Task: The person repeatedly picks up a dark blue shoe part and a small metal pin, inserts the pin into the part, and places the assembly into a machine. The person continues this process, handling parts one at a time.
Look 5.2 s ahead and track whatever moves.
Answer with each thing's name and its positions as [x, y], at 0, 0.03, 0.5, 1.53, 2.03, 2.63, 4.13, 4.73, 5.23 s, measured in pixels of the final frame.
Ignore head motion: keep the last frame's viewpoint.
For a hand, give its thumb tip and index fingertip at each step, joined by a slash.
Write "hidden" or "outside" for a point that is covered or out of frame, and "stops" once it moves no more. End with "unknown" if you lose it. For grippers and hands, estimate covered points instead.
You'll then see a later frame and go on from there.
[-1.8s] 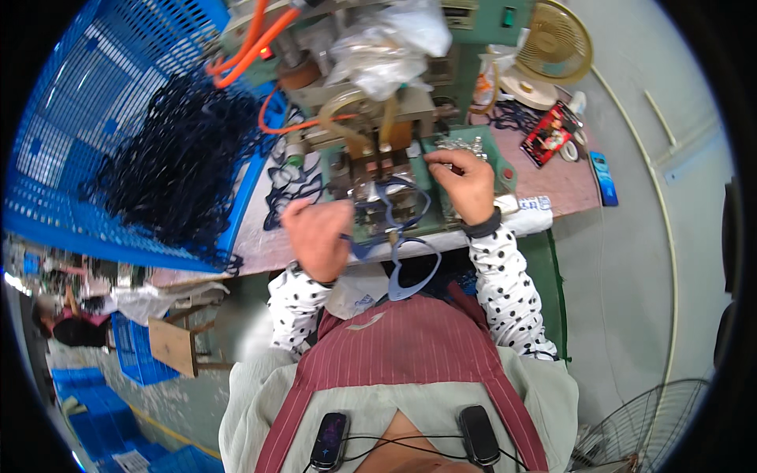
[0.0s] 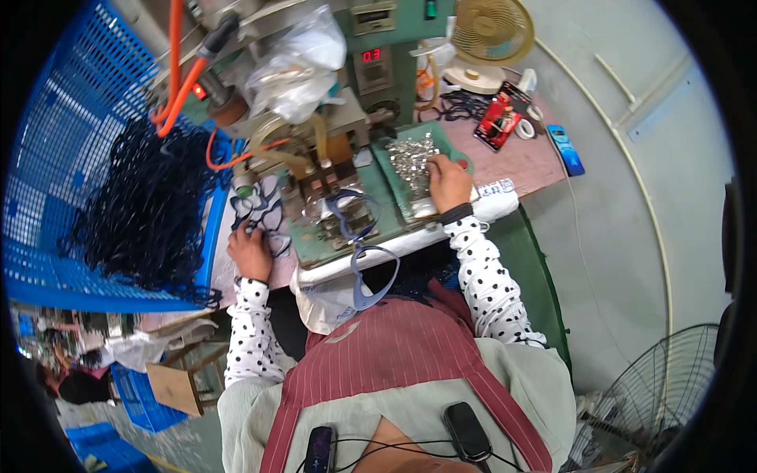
dark blue heart-shaped frame: [258, 222] [259, 219] [261, 219] [253, 156] [275, 163] [377, 239] [379, 240] [382, 246] hidden
dark blue heart-shaped frame: hidden hidden hidden hidden hidden hidden [218, 198] [347, 245] [364, 244]
left hand: [265, 239]/[262, 228] [264, 239]/[261, 229] [258, 224]/[254, 216] [258, 175]/[259, 162] [270, 183]/[270, 171] [383, 254]/[386, 231] [217, 206]/[214, 205] [337, 251]/[342, 236] [349, 249]/[354, 233]
right hand: [433, 166]/[433, 162] [433, 166]/[433, 162] [417, 163]/[417, 157] [346, 190]/[359, 158] [344, 184]/[363, 152] [446, 177]/[454, 165] [380, 183]/[371, 170] [346, 187]/[362, 151] [351, 182]/[367, 148]

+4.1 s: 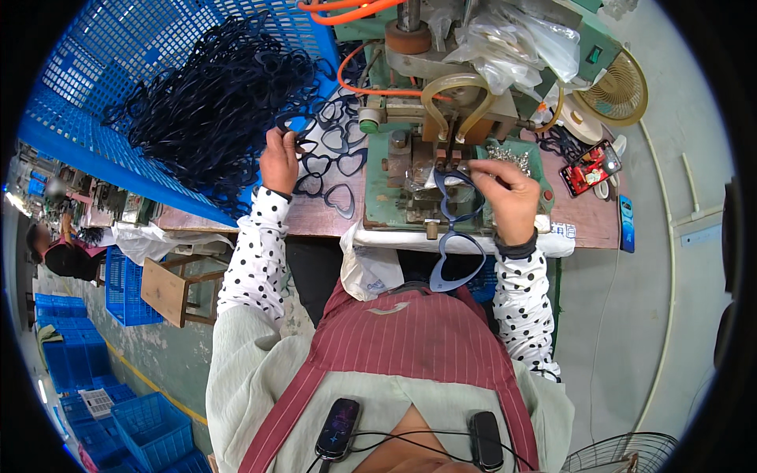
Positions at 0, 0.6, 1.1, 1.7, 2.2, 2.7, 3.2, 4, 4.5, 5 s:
dark blue heart-shaped frame: [293, 128] [422, 222] [438, 227] [460, 230] [420, 229] [420, 229] hidden hidden hidden hidden
dark blue heart-shaped frame: [325, 194] [325, 194] [325, 194] [325, 194] [325, 194] [318, 195] [453, 230] [458, 229] [448, 232] [448, 232]
left hand: [292, 134]/[290, 133] [422, 224]/[439, 213] [436, 227]/[453, 214] [458, 242]/[477, 223] [317, 187]/[302, 184] [315, 170]/[303, 159] [443, 229]/[468, 212] [452, 241]/[479, 232] [425, 247]/[436, 220] [331, 153]/[313, 167]
right hand: [477, 177]/[473, 162] [447, 167]/[471, 141] [451, 165]/[475, 140] [515, 190]/[523, 182] [517, 180]/[520, 179] [512, 180]/[512, 175] [454, 181]/[467, 155] [519, 181]/[529, 173] [514, 181]/[516, 178] [521, 179]/[524, 176]

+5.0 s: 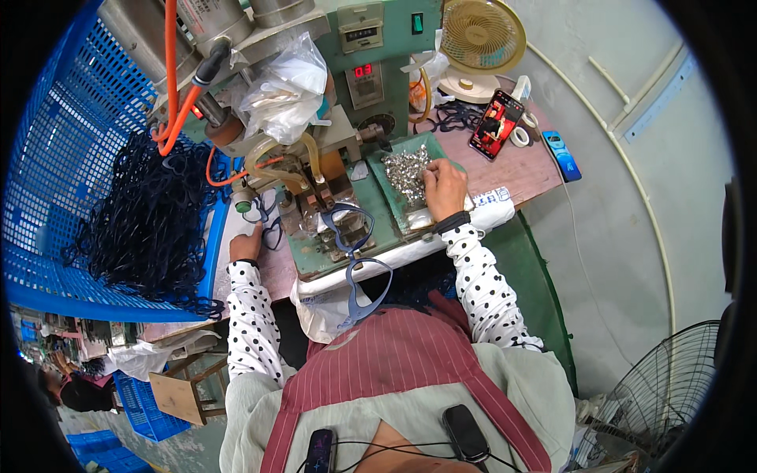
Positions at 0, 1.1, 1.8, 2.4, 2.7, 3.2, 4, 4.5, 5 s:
dark blue heart-shaped frame: [263, 234] [354, 274] [363, 255] [358, 260] [358, 260] [358, 260] hidden hidden hidden
dark blue heart-shaped frame: hidden hidden hidden hidden [259, 226] [296, 249] [359, 258] [356, 258] [352, 257]
left hand: [258, 225]/[250, 243] [365, 278]/[372, 264] [369, 264]/[386, 251] [246, 204]/[251, 189] [258, 231]/[259, 215] [307, 258]/[315, 242] [364, 269]/[383, 253] [367, 267]/[385, 251] [143, 250]/[125, 271]
right hand: [427, 171]/[428, 167] [333, 202]/[343, 172] [427, 189]/[433, 175] [424, 175]/[429, 173] [421, 178]/[422, 175] [383, 184]/[379, 176] [387, 171]/[396, 145] [427, 180]/[433, 175] [431, 178]/[435, 173]

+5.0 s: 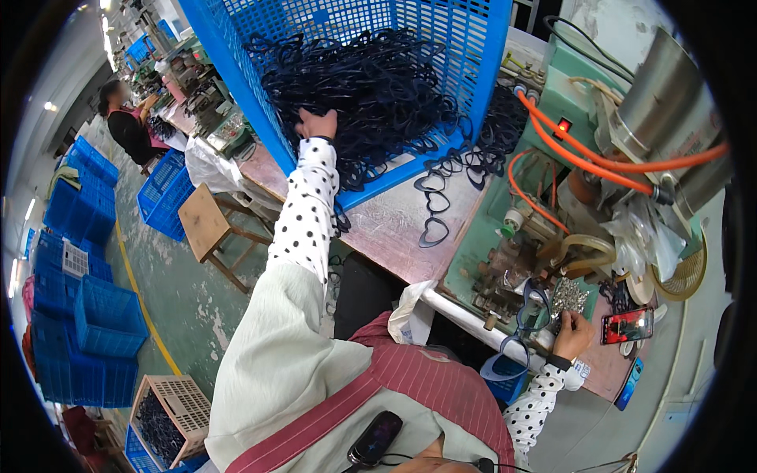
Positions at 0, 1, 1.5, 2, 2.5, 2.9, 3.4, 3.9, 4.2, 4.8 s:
dark blue heart-shaped frame: hidden hidden hidden hidden hidden hidden [407, 260] [377, 233] [389, 234] [513, 196]
bunch of dark blue frames: [319, 109] [434, 161] [438, 180] [438, 180] [438, 180] hidden hidden hidden hidden hidden
bunch of dark blue frames: hidden hidden [331, 102] [346, 98] [428, 80] [442, 161] [432, 181] hidden hidden hidden
left hand: [330, 114]/[296, 109] [445, 168]/[436, 145] [331, 96]/[327, 107] [348, 95]/[320, 101] [424, 113]/[438, 82] [413, 191]/[461, 194] [411, 205]/[405, 204] [389, 229]/[384, 228] [396, 216]/[394, 217] [516, 217]/[523, 208]
right hand: [566, 316]/[571, 315] [570, 315]/[574, 315] [569, 316]/[573, 317] [571, 332]/[574, 333] [570, 320]/[575, 320] [569, 316]/[572, 318] [573, 311]/[575, 310] [568, 307]/[572, 307] [566, 299]/[569, 296] [532, 281]/[558, 271]

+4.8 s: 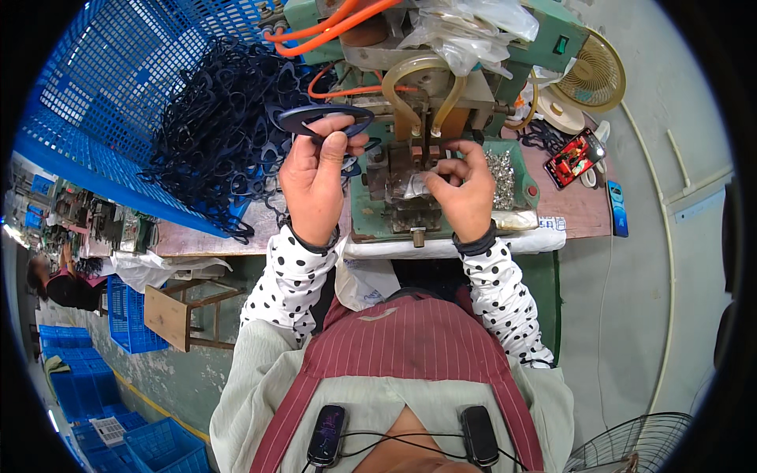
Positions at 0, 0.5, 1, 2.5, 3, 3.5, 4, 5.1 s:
dark blue heart-shaped frame: [322, 119] [439, 235] [442, 234] [439, 236] [440, 244] hidden hidden hidden
dark blue heart-shaped frame: hidden hidden hidden [326, 198] [291, 177] [451, 246] [448, 237] [432, 234]
left hand: [338, 135]/[346, 122] [434, 243]/[455, 231] [439, 244]/[457, 229] [321, 184]/[323, 183] [307, 186]/[318, 180] [445, 268]/[430, 271] [439, 258]/[441, 264] [319, 156]/[325, 151]
right hand: [425, 177]/[447, 151] [488, 163]/[500, 147] [499, 188]/[506, 180] [439, 186]/[447, 163] [425, 176]/[445, 149] [494, 173]/[503, 161] [515, 176]/[522, 169] [504, 175]/[505, 174]

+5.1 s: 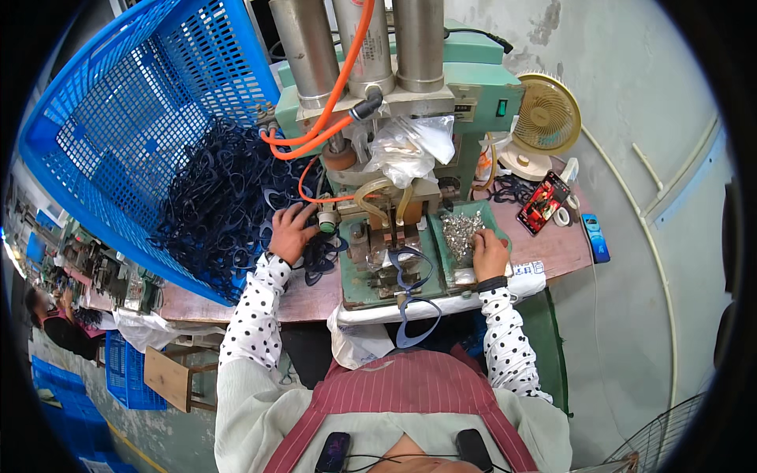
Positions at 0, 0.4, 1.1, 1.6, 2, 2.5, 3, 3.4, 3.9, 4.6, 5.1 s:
dark blue heart-shaped frame: hidden [325, 257] [415, 310] [426, 293] [426, 292] [425, 293] [425, 293] [425, 293] hidden hidden hidden
dark blue heart-shaped frame: hidden hidden hidden hidden hidden hidden hidden [303, 237] [420, 295] [435, 290] [433, 289]
left hand: [312, 234]/[317, 230] [321, 257]/[322, 247] [411, 313]/[424, 302] [415, 305]/[434, 293] [412, 305]/[429, 296] [306, 248]/[311, 245] [297, 250]/[296, 241] [302, 235]/[298, 226] [404, 299]/[417, 288] [418, 302]/[432, 289] [288, 254]/[289, 246]
right hand: [478, 234]/[479, 233] [460, 235]/[460, 230] [401, 244]/[417, 218] [480, 244]/[486, 232] [470, 243]/[478, 235] [474, 239]/[476, 237] [475, 237]/[474, 231] [422, 247]/[420, 239] [412, 238]/[427, 212] [475, 237]/[479, 236] [479, 236]/[482, 232]

